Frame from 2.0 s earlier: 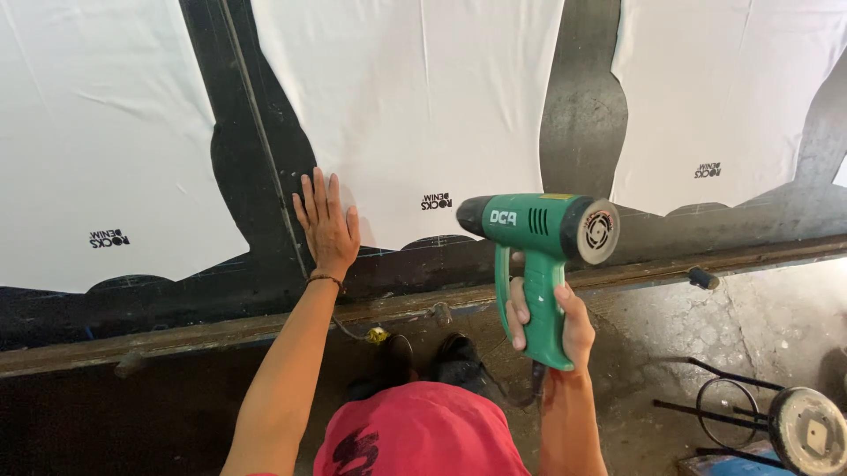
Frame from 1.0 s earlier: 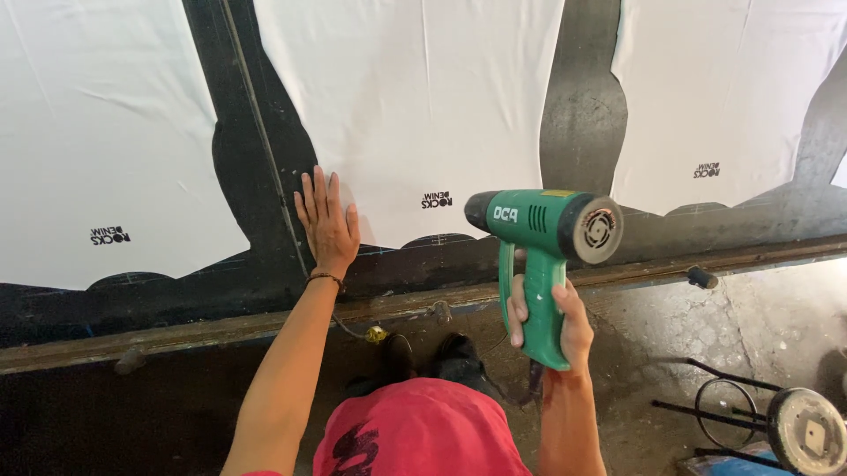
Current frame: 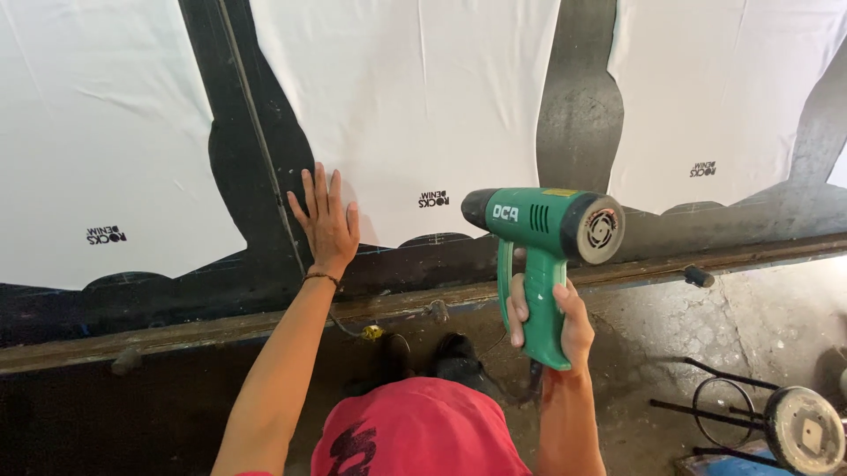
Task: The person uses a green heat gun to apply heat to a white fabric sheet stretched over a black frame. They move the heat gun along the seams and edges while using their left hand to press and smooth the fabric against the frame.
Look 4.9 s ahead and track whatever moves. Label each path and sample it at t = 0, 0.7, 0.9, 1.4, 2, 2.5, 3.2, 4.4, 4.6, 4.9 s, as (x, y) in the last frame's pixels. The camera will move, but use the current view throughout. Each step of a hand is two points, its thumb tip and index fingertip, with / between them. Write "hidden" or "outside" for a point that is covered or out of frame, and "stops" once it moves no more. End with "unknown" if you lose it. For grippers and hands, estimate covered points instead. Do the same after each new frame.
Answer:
green heat gun: (543, 243) (536, 241) (547, 241) (549, 243) (540, 242) (551, 233) (539, 230) (301, 285) (280, 273) (224, 261)
black power cable with yellow plug: (266, 152) (266, 152) (266, 152) (266, 152) (266, 152) (266, 152) (274, 170) (35, 212) (18, 211) outside
left hand: (353, 199)/(338, 170) (419, 240)/(430, 212) (429, 242)/(444, 216) (426, 236)/(436, 207) (379, 220)/(370, 191) (381, 224)/(374, 195) (340, 226)/(314, 200) (220, 268)/(149, 253) (193, 270)/(118, 258) (160, 272)/(84, 258)
right hand: (561, 286)/(516, 249) (556, 285)/(510, 257) (567, 287)/(525, 259) (568, 290)/(522, 252) (553, 287)/(513, 247) (586, 275)/(531, 241) (568, 281)/(513, 238) (309, 343)/(284, 293) (293, 325)/(264, 279) (239, 307)/(212, 277)

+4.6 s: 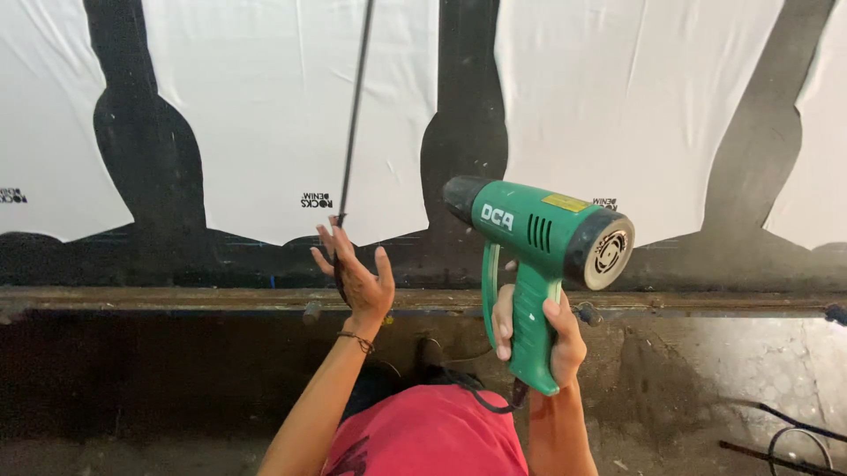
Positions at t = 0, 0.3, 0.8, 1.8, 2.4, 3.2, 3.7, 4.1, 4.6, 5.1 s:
green heat gun: (537, 254) (479, 237) (381, 228) (363, 238) (374, 244) (358, 255) (368, 258) (364, 254) (362, 243) (372, 248)
black power cable with yellow plug: (348, 172) (304, 162) (236, 151) (58, 143) stops
left hand: (382, 243)/(335, 223) (354, 241)/(307, 220) (327, 302)/(271, 272) (261, 227)/(215, 200) (314, 233)/(302, 204) (310, 235)/(298, 210) (309, 234)/(296, 210) (310, 232)/(302, 202) (291, 224)/(289, 196) (311, 232)/(311, 206)
right hand: (555, 301)/(509, 258) (497, 279)/(456, 250) (390, 264)/(364, 244) (367, 277)/(346, 252) (372, 285)/(358, 256) (354, 301)/(343, 268) (371, 302)/(354, 268) (366, 295)/(351, 262) (374, 283)/(346, 249) (387, 286)/(358, 264)

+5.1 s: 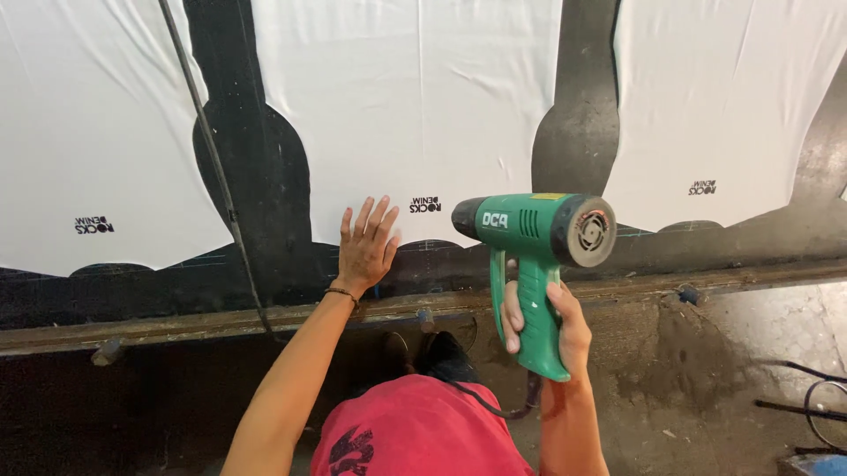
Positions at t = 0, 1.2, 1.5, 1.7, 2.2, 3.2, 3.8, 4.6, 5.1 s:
green heat gun: (532, 246) (526, 251) (515, 245) (529, 246) (572, 254) (529, 237) (502, 216) (248, 195) (105, 213)
black power cable with yellow plug: (218, 172) (218, 172) (218, 172) (218, 172) (218, 172) (218, 172) (218, 172) outside outside
left hand: (397, 235)/(398, 208) (403, 239)/(401, 217) (404, 238)/(404, 216) (415, 243)/(418, 218) (434, 251)/(441, 218) (396, 228)/(391, 202) (303, 162)/(262, 126) (96, 195)/outside outside
right hand: (558, 284)/(514, 264) (552, 288)/(505, 271) (537, 285)/(496, 264) (546, 285)/(511, 267) (593, 308)/(543, 268) (544, 280)/(504, 255) (498, 291)/(473, 224) (213, 247)/(227, 197) (78, 269)/(93, 221)

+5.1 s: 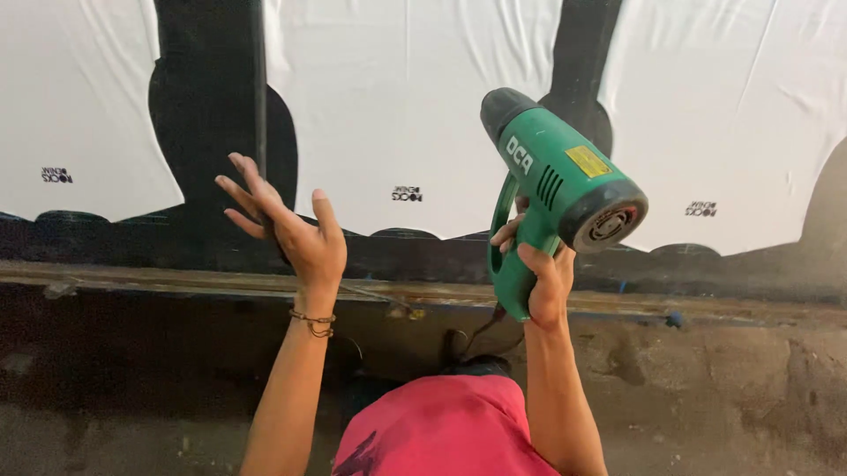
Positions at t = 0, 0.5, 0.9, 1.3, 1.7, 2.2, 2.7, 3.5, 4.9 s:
green heat gun: (553, 192) (471, 220) (472, 213) (465, 249) (470, 258) (469, 263) (482, 265) (483, 258) (468, 264)
black power cable with yellow plug: (262, 159) (230, 194) (49, 169) (145, 133) (179, 142) stops
left hand: (318, 188)/(249, 157) (307, 310)/(235, 238) (156, 240)/(54, 180) (216, 184)/(143, 148) (319, 201)/(294, 159) (370, 219)/(369, 187) (380, 226)/(377, 195) (376, 222)/(376, 195) (393, 243)/(395, 224)
right hand: (523, 236)/(519, 197) (432, 275)/(448, 224) (434, 274)/(450, 217) (446, 300)/(444, 254) (474, 301)/(449, 267) (477, 304)/(448, 268) (485, 309)/(467, 270) (493, 295)/(463, 267) (486, 304)/(447, 270)

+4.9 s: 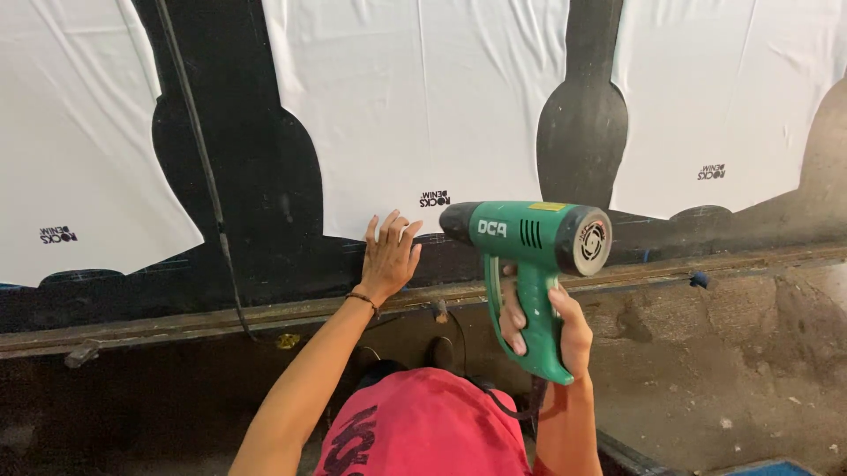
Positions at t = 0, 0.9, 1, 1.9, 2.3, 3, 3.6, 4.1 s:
green heat gun: (529, 254) (564, 249) (560, 247) (542, 247) (528, 241) (461, 274) (240, 281) (132, 296)
black power cable with yellow plug: (210, 172) (210, 172) (210, 172) (210, 172) (210, 172) (212, 173) outside outside
left hand: (418, 243)/(419, 224) (437, 240)/(450, 211) (436, 240)/(449, 212) (397, 238)/(396, 215) (369, 223)/(356, 195) (294, 201)/(241, 170) (181, 243)/(110, 211) (39, 278)/outside
right hand: (557, 290)/(506, 263) (580, 284)/(538, 255) (571, 280)/(531, 252) (555, 281)/(521, 263) (547, 277)/(505, 256) (464, 325)/(432, 275) (237, 330)/(220, 289) (123, 353)/(124, 309)

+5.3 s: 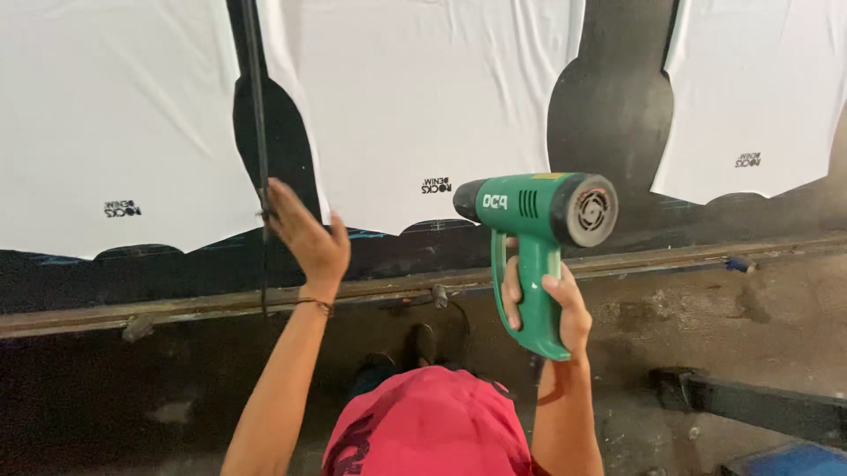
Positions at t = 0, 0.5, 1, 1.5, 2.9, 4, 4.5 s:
green heat gun: (533, 227) (536, 227) (533, 223) (536, 223) (544, 223) (546, 225) (567, 220)
left hand: (331, 207)/(284, 184) (415, 229)/(412, 201) (417, 228)/(411, 200) (420, 227)/(412, 202) (425, 227)/(420, 204) (438, 238)/(439, 218) (442, 230)/(450, 198)
right hand: (548, 277)/(507, 235) (562, 272)/(508, 239) (557, 265)/(507, 235) (555, 267)/(509, 236) (569, 262)/(518, 237) (576, 265)/(519, 240) (583, 261)/(538, 227)

